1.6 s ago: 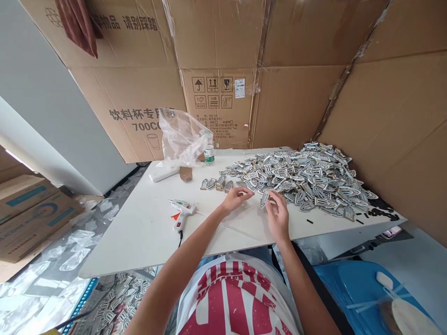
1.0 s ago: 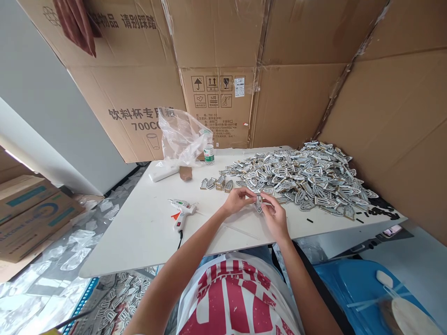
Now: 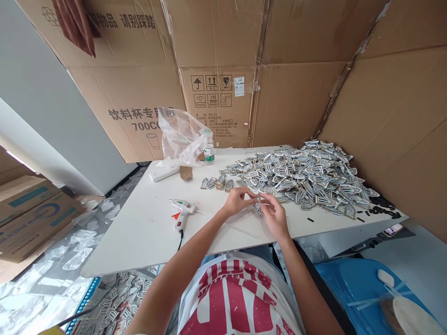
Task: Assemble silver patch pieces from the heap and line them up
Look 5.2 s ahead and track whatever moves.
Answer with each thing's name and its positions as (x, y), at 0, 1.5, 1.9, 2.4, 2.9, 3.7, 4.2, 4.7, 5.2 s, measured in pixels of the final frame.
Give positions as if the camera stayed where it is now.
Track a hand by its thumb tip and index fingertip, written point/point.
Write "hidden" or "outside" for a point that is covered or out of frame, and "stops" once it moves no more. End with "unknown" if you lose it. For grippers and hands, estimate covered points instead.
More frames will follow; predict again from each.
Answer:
silver patch piece: (258, 205) (265, 206) (265, 207) (264, 210) (230, 184) stops
left hand: (260, 200)/(257, 198) (260, 203)/(261, 199) (262, 208)/(261, 204) (260, 217)/(260, 208) (235, 185)/(233, 185) (233, 187)/(229, 188) (240, 192)/(250, 189) (242, 193)/(250, 182) (246, 189)/(247, 191)
right hand: (261, 203)/(260, 194) (265, 202)/(268, 195) (270, 201)/(272, 199) (272, 200)/(274, 199) (273, 200)/(273, 200) (271, 200)/(272, 201) (268, 201)/(269, 199) (262, 203)/(262, 202) (261, 206)/(261, 202)

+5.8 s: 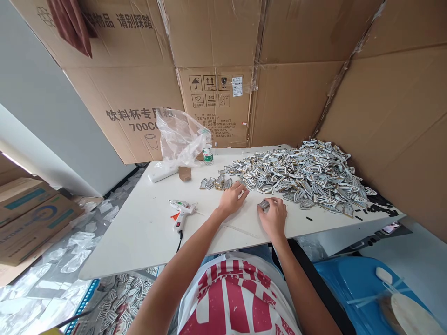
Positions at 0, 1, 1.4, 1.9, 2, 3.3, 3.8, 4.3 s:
silver patch piece: (264, 205) (261, 200) (257, 199) stops
left hand: (247, 191)/(247, 194) (251, 194)/(251, 195) (252, 192)/(249, 193) (252, 193)/(250, 192) (252, 193)/(250, 193) (252, 193)/(251, 195) (253, 198)/(254, 199) (255, 202)/(257, 202)

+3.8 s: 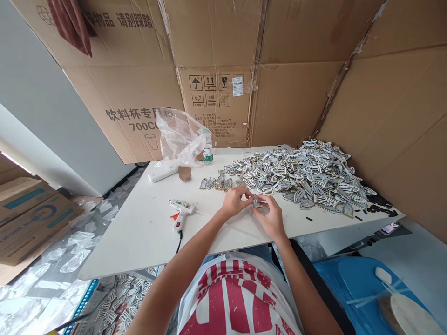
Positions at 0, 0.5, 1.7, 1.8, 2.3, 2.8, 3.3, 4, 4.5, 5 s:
left hand: (253, 198)/(254, 199) (255, 202)/(257, 202) (256, 202)/(260, 201) (255, 202)/(261, 201) (256, 205)/(262, 201) (256, 204)/(257, 203) (251, 202)/(254, 201) (249, 200)/(254, 197) (256, 206)/(256, 197) (258, 206)/(255, 198)
right hand: (253, 206)/(256, 197) (255, 206)/(257, 196) (256, 205)/(260, 193) (256, 205)/(260, 194) (259, 203)/(263, 195) (259, 204)/(262, 197) (261, 201)/(261, 198) (257, 202)/(257, 204) stops

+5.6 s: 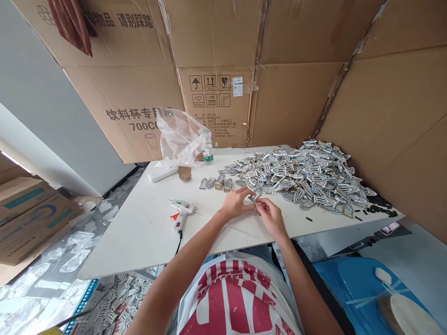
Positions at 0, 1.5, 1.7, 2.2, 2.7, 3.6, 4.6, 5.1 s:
silver patch piece: (254, 197) (206, 173) (205, 177) (202, 181) stops
left hand: (257, 204)/(255, 197) (207, 180)/(206, 177) (205, 183)/(203, 180) (201, 188)/(200, 184) (202, 188)/(201, 185) (205, 189)/(202, 186) (226, 184)/(227, 177) (238, 202)/(243, 198)
right hand: (257, 203)/(255, 203) (256, 203)/(254, 203) (256, 203)/(254, 203) (256, 203)/(253, 205) (256, 203)/(253, 205) (260, 202)/(258, 203) (264, 202)/(263, 195) (267, 201)/(266, 196)

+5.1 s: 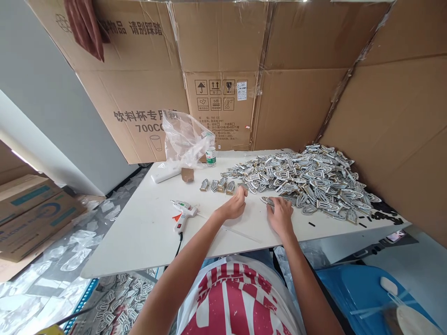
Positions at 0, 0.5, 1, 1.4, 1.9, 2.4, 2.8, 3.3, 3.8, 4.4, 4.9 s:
silver patch piece: (267, 201) (265, 196) (257, 202) (257, 200) (259, 198) (258, 198) (259, 198) (261, 198) (259, 198) (220, 174) (203, 181)
left hand: (240, 205)/(245, 200) (242, 202)/(251, 201) (246, 193)/(248, 193) (253, 200)/(253, 203) (255, 204)/(257, 206) (256, 205)/(257, 207) (257, 206)/(259, 207) (259, 207)/(263, 205) (260, 210)/(260, 204) (224, 177)/(225, 176) (203, 184)/(204, 183)
right hand: (269, 205)/(267, 200) (268, 199)/(264, 196) (260, 204)/(261, 199) stops

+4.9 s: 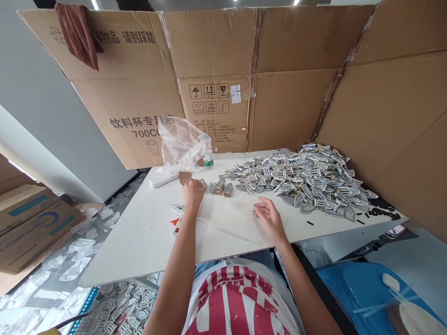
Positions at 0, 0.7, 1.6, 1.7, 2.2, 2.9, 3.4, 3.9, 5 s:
silver patch piece: hidden hidden hidden hidden hidden (283, 192) (278, 197) (272, 201) (271, 206)
left hand: (202, 188)/(203, 186) (203, 191)/(203, 189) (205, 184)/(204, 183) (209, 181)/(209, 181) (241, 198)/(238, 202) (240, 201)/(236, 207) (245, 210)/(242, 208) (248, 221)/(248, 215) (248, 215)/(242, 206)
right hand: (257, 207)/(258, 199) (254, 209)/(254, 205) (258, 206)/(259, 203) (261, 205)/(263, 200) (279, 195)/(285, 190) (283, 192)/(288, 187) unknown

